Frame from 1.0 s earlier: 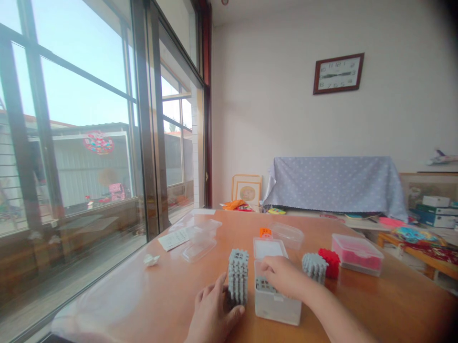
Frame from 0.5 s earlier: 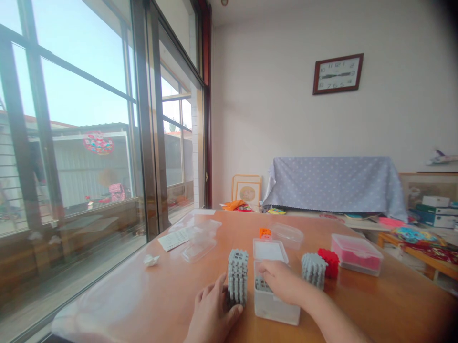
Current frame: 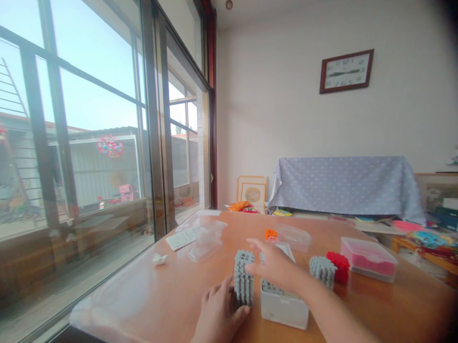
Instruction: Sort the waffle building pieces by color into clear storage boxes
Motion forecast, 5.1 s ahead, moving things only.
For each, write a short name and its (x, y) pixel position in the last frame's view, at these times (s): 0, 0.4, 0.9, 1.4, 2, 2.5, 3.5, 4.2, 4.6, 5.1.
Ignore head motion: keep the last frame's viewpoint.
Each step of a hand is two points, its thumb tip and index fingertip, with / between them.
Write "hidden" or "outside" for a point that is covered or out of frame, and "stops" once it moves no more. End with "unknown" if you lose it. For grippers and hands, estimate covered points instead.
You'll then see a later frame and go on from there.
grey waffle piece: (245, 257) (252, 252) (271, 282) (271, 285) (271, 285) (271, 285) (271, 285) (271, 285) (271, 285) hidden
grey waffle piece: hidden (244, 259) (244, 259) (244, 259) (244, 259) (244, 259) (244, 259) (243, 259) (272, 265) (270, 279)
left hand: (244, 311)/(238, 278) (244, 312)/(238, 278) (244, 311)/(238, 277) (244, 311)/(238, 278) (244, 310)/(239, 280) (242, 296)/(227, 268) (218, 262)/(218, 257) (220, 262)/(218, 257) (220, 261)/(220, 256) (226, 262)/(228, 263)
right hand: (250, 268)/(247, 241) (258, 263)/(253, 242) (284, 292)/(273, 280) (276, 277)/(272, 281) (285, 257)/(281, 261) (307, 264)/(301, 268) (253, 271)/(253, 255) (248, 268)/(252, 257) (279, 276)/(277, 264) (281, 291)/(278, 281)

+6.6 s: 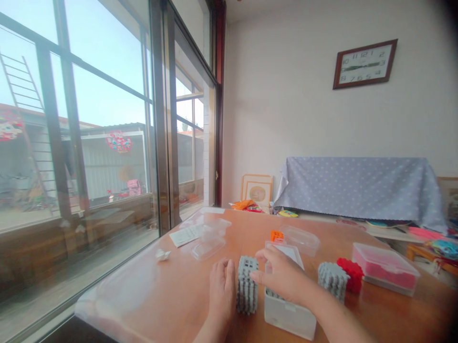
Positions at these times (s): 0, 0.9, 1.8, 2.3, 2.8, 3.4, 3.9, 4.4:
grey waffle piece: (249, 262) (275, 284) (274, 290) (274, 290) (274, 290) hidden hidden hidden
grey waffle piece: hidden (248, 265) (248, 265) (249, 264) (277, 275) (275, 284) (275, 287) (274, 290)
grey waffle piece: hidden hidden hidden hidden (248, 267) (248, 267) (248, 267) (259, 261)
right hand: (256, 276)/(256, 262) (290, 294)/(287, 287) (272, 269)/(268, 267) (256, 276)/(256, 264) (287, 284)/(286, 276) (285, 293)/(283, 282) (256, 281)/(254, 260) (264, 274)/(264, 262)

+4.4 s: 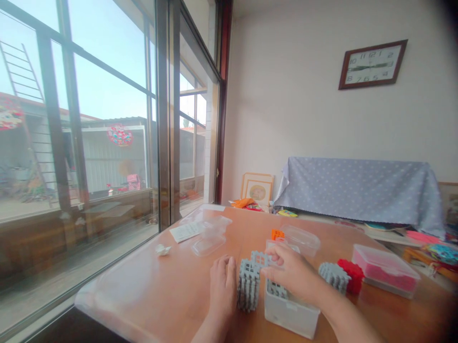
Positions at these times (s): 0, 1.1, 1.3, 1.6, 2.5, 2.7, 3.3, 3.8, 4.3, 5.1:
grey waffle piece: (261, 259) (276, 281) (276, 282) hidden hidden hidden hidden hidden hidden hidden
grey waffle piece: (249, 268) (249, 268) (249, 268) (249, 268) (277, 275) (276, 280) (277, 276) (282, 274) (279, 272) (279, 276)
left hand: (232, 261)/(236, 262) (232, 262)/(237, 263) (233, 261)/(237, 263) (232, 262)/(237, 264) (232, 261)/(236, 263) (232, 261)/(236, 264) (233, 261)/(236, 262) (235, 264)/(236, 258) (240, 273)/(237, 258) (239, 261)/(235, 254)
right hand: (267, 272)/(266, 261) (280, 285)/(275, 293) (278, 276)/(271, 274) (259, 278)/(258, 262) (290, 287)/(286, 273) (289, 288)/(285, 274) (284, 279)/(284, 276) (298, 258)/(300, 271) (285, 261)/(288, 278) (315, 257)/(317, 274)

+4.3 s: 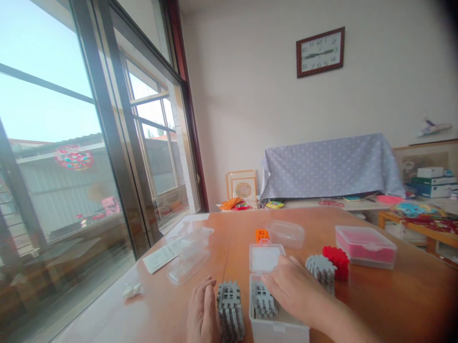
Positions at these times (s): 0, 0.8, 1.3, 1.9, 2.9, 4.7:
grey waffle piece: (229, 291) (229, 291) (229, 291) (229, 293) (267, 288) (264, 290)
left hand: (220, 303)/(216, 282) (210, 294)/(209, 282) (221, 319)/(230, 277) (222, 319)/(234, 283) (270, 313)/(273, 291) (228, 317)/(236, 287)
right hand: (266, 276)/(274, 293) (296, 261)/(302, 280) (300, 262)/(295, 278) (301, 262)/(296, 275) (299, 259)/(303, 278) (300, 257)/(301, 272)

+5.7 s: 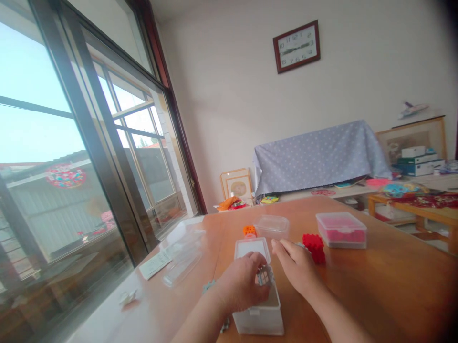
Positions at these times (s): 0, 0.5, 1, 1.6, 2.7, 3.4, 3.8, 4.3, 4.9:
grey waffle piece: (262, 276) (265, 282) (268, 290) (269, 297) (266, 294) (266, 294) (266, 294) hidden hidden
grey waffle piece: (210, 287) (210, 287) (210, 287) (210, 287) (210, 287) (220, 275) (260, 276) (267, 286) (268, 292)
left hand: (264, 291)/(266, 274) (264, 298)/(268, 278) (261, 288)/(274, 292) (262, 293)/(279, 301) (210, 292)/(218, 272) (222, 288)/(226, 271) (264, 293)/(267, 275) (270, 305)/(271, 281) (257, 297)/(271, 302)

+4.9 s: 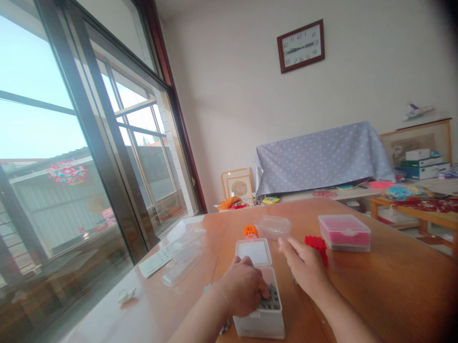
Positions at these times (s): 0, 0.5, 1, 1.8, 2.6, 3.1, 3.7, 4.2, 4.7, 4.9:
grey waffle piece: hidden (210, 289) (210, 289) (212, 294) (241, 275) (267, 285) (269, 291) stops
left hand: (258, 299)/(272, 304) (261, 295)/(271, 301) (262, 295)/(269, 300) (212, 314)/(220, 280) (245, 288)/(247, 268) (273, 306)/(272, 280) (261, 296)/(270, 302) (257, 289)/(268, 292) (216, 304)/(222, 279) (215, 319)/(222, 287)

